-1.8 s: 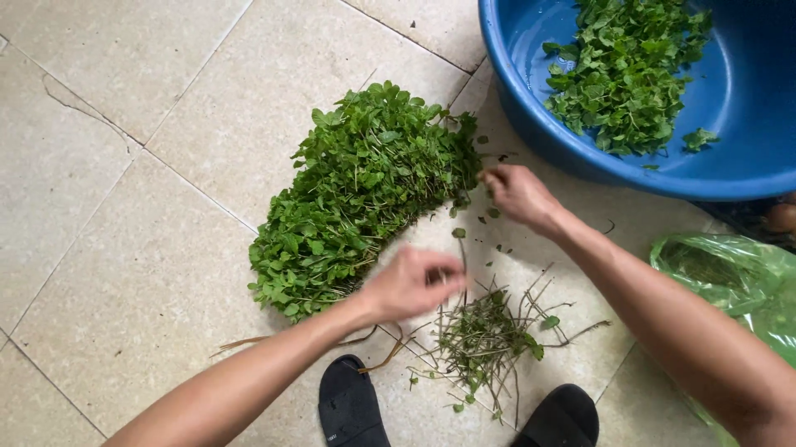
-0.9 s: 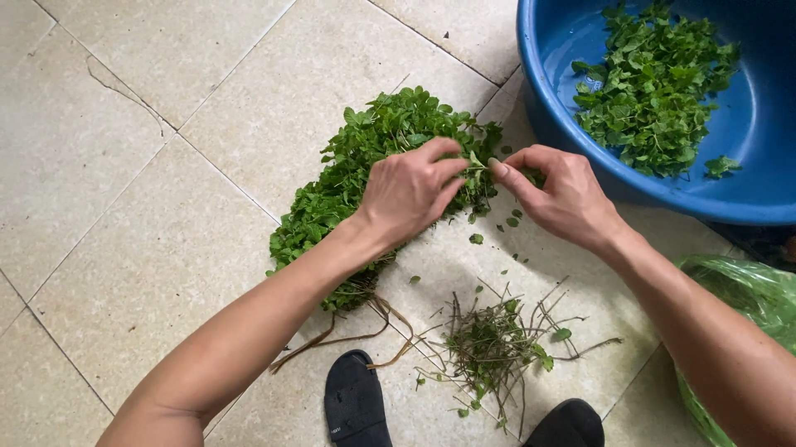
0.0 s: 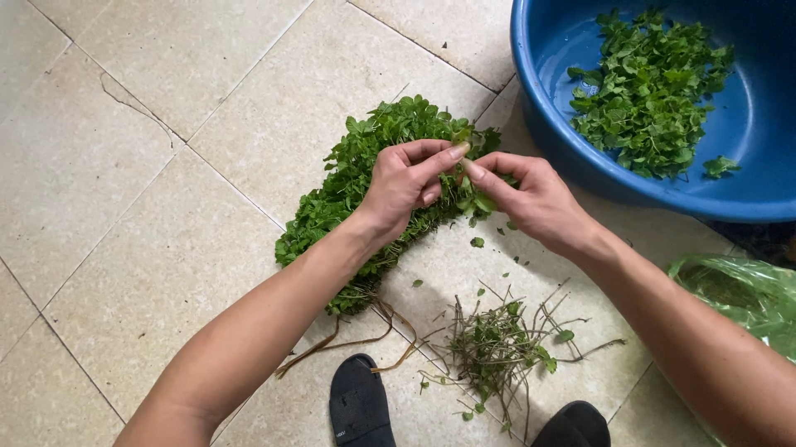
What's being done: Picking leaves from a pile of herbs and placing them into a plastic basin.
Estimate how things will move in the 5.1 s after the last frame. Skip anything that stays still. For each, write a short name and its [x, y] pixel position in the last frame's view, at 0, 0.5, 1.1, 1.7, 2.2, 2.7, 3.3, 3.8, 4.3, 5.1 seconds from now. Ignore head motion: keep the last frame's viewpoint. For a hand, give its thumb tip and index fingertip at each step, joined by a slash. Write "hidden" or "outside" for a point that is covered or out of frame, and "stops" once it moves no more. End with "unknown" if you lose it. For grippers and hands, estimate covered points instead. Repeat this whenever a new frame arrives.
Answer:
leafy herb sprig: [470, 176] [471, 187] [469, 185] [472, 174] [499, 181] hidden hidden hidden hidden hidden
leafy herb sprig: hidden hidden hidden hidden hidden [487, 197] [474, 193] [465, 164] [463, 149] hidden
left hand: [457, 151]/[461, 157] [462, 153]/[461, 161] [466, 153]/[461, 167] [456, 147]/[455, 161] [503, 204]/[491, 206] [467, 281]/[456, 276] [466, 189]/[467, 190] [452, 146]/[459, 147] [451, 141]/[460, 147] [465, 303]/[475, 287]
right hand: [472, 172]/[460, 186] [490, 159]/[477, 170] [472, 176]/[470, 179] [481, 163]/[477, 165] [508, 149]/[493, 159] [485, 194]/[493, 193] [476, 190]/[473, 199] [468, 166]/[460, 186] [467, 156]/[456, 170] [478, 196]/[483, 210]

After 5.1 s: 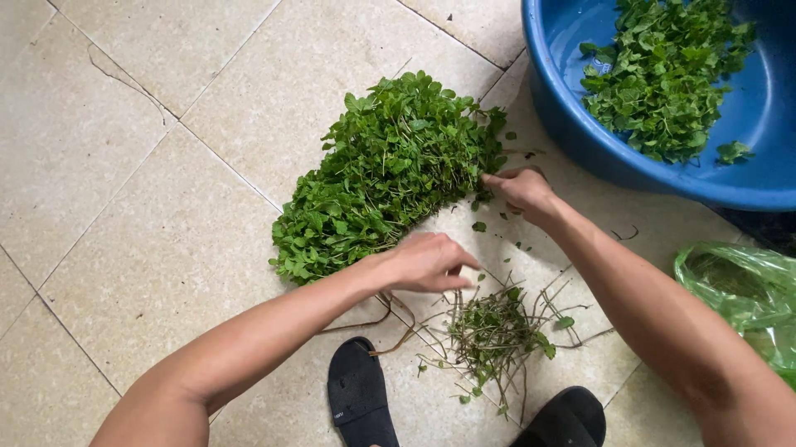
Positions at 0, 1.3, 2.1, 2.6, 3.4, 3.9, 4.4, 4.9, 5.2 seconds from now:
leafy herb sprig: [486, 184] [478, 169] [474, 173] [441, 170] [473, 133] hidden hidden hidden hidden
leafy herb sprig: hidden hidden hidden hidden hidden hidden [495, 129] [482, 108] [487, 116]
left hand: [468, 287]/[477, 271] [460, 168]/[462, 164] [474, 173]/[474, 177] [459, 144]/[461, 151] [476, 132]/[490, 130] [465, 313]/[474, 272] [478, 253]/[477, 233] [454, 155]/[452, 159] [438, 155]/[442, 151]
right hand: [482, 177]/[487, 192] [496, 153]/[494, 154] [480, 168]/[476, 158] [533, 131]/[525, 159] [482, 150]/[473, 161] [517, 158]/[505, 160] [499, 135]/[503, 130] [479, 134]/[477, 136] [481, 141]/[484, 147]

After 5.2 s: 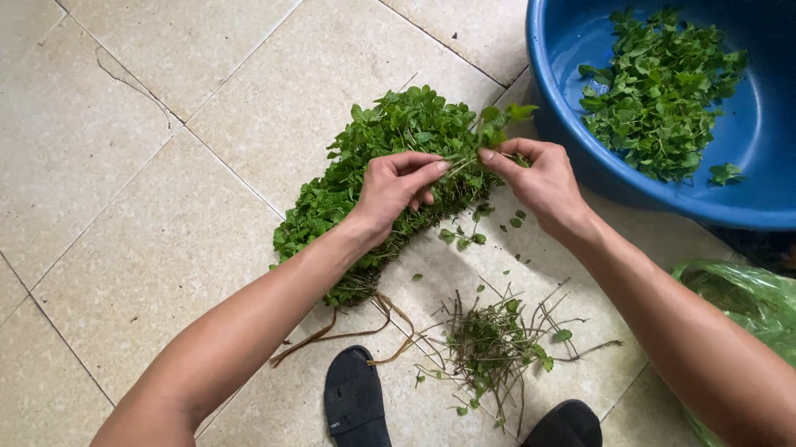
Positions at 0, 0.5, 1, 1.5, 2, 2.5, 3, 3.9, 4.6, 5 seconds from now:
leafy herb sprig: [490, 132] [468, 140] [470, 129] [474, 165] [462, 178] [459, 144] [478, 157] hidden hidden hidden
large-leaved herb sprig: hidden hidden hidden hidden hidden hidden hidden [411, 146] [444, 122] [467, 132]
left hand: [440, 168]/[445, 164] [437, 167]/[434, 149] [461, 149]/[460, 141] [462, 165]/[468, 159] [460, 162]/[460, 160] [449, 132]/[456, 130] [467, 159]/[469, 148] [406, 150]/[406, 150] [405, 105]/[418, 119] [451, 148]/[459, 136]
right hand: [483, 155]/[486, 162] [486, 148]/[484, 162] [482, 147]/[477, 155] [479, 140]/[469, 133] [510, 137]/[504, 163] [472, 137]/[448, 144] [469, 158]/[461, 173] [492, 169]/[472, 181] [461, 164]/[456, 160] [462, 165]/[447, 167]

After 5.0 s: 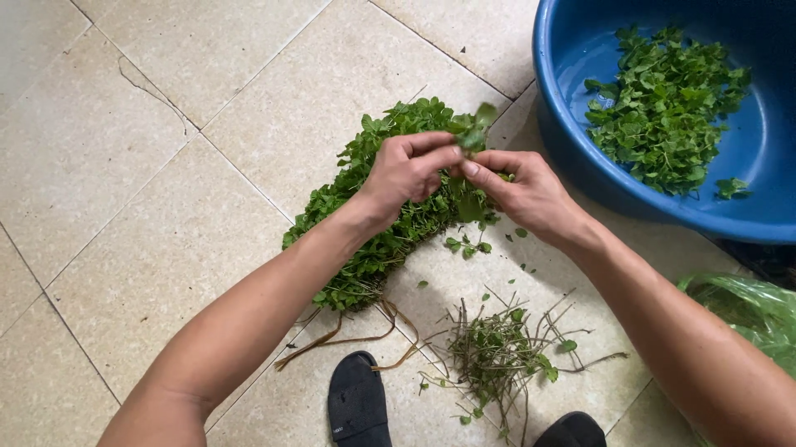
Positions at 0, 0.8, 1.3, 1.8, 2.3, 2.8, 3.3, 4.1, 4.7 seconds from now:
large-leaved herb sprig: [471, 139] [461, 191] [515, 168] hidden hidden hidden hidden hidden hidden
long-stemmed herb sprig: hidden hidden hidden [498, 185] [552, 136] [584, 121] [453, 91] [455, 129] [459, 131]
handful of herb leaves: hidden hidden [542, 181] [553, 157] [589, 155] [677, 128] [678, 125] hidden hidden
left hand: [456, 154]/[463, 143] [439, 183]/[454, 183] [470, 261]/[474, 242] [486, 187]/[494, 179] [529, 128]/[542, 117] [552, 103]/[557, 102] [437, 104]/[442, 95] [445, 149]/[440, 149] [450, 152]/[448, 151]
right hand: [467, 170]/[452, 172] [471, 216]/[479, 212] [524, 172]/[502, 182] [529, 168]/[507, 149] [572, 144]/[555, 140] [645, 132]/[629, 126] [660, 90]/[668, 84] [524, 203]/[520, 193] [506, 204]/[513, 199]

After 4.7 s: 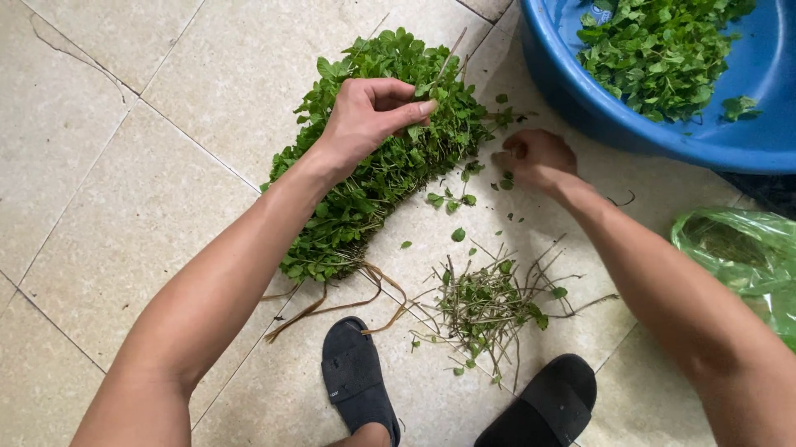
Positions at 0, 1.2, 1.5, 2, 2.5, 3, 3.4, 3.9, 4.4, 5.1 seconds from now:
long-stemmed herb sprig: [435, 82] [459, 117] [445, 148] [411, 146] [463, 121] [478, 191] hidden hidden hidden hidden
small herb sprig: [449, 200] [449, 200] [449, 200] [449, 200] [449, 200] [455, 203] [458, 204] [456, 191] [465, 162] [470, 169]
handful of herb leaves: hidden hidden hidden [591, 95] [485, 148] [501, 155] [520, 171] hidden hidden [490, 148]
left hand: [427, 108]/[425, 107] [446, 134]/[452, 122] [452, 140]/[462, 136] [422, 134]/[429, 145] [445, 120]/[461, 109] [489, 199]/[483, 201] [421, 202]/[435, 203] [451, 190]/[457, 185] [466, 140]/[469, 149] [467, 166]/[464, 169]
right hand: [497, 157]/[504, 150] [477, 89]/[474, 104] [459, 124]/[448, 114] [583, 65]/[564, 91] [469, 105]/[455, 124] [499, 125]/[489, 141] [503, 151]/[492, 156] [487, 169]/[472, 167] [465, 156]/[464, 157] [490, 130]/[490, 145]

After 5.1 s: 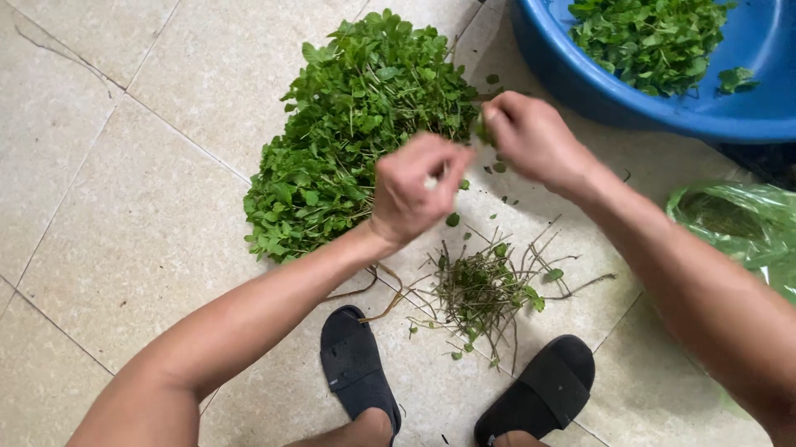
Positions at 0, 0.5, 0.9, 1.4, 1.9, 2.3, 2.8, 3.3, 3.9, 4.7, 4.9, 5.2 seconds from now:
small herb sprig: [457, 190] [457, 188] [473, 170] [467, 176] [478, 249] hidden hidden hidden hidden hidden hidden hidden
small herb sprig: hidden hidden hidden [498, 102] [498, 102] [503, 110] [482, 161] [477, 146] [445, 159] [465, 241] hidden hidden
handful of herb leaves: [485, 129] hidden hidden hidden hidden hidden [515, 156] hidden hidden [555, 123] [550, 141] [554, 146]
left hand: [461, 149]/[459, 152] [449, 202]/[444, 196] [466, 185]/[468, 179] [465, 156]/[462, 173] [470, 252]/[462, 259] [479, 232]/[483, 223] [480, 151]/[477, 144] [475, 151]/[478, 144] [453, 138]/[446, 142] [468, 240]/[468, 233] [436, 143]/[445, 152] [456, 138]/[451, 138]
right hand: [485, 110]/[486, 125] [502, 138]/[487, 148] [483, 155]/[482, 181] [469, 165]/[470, 181] [497, 131]/[498, 153] [505, 122]/[493, 110] [480, 163]/[478, 160] [474, 104]/[460, 128] [510, 114]/[488, 126] [550, 70]/[543, 92] [534, 100]/[527, 116] [535, 109]/[525, 124]

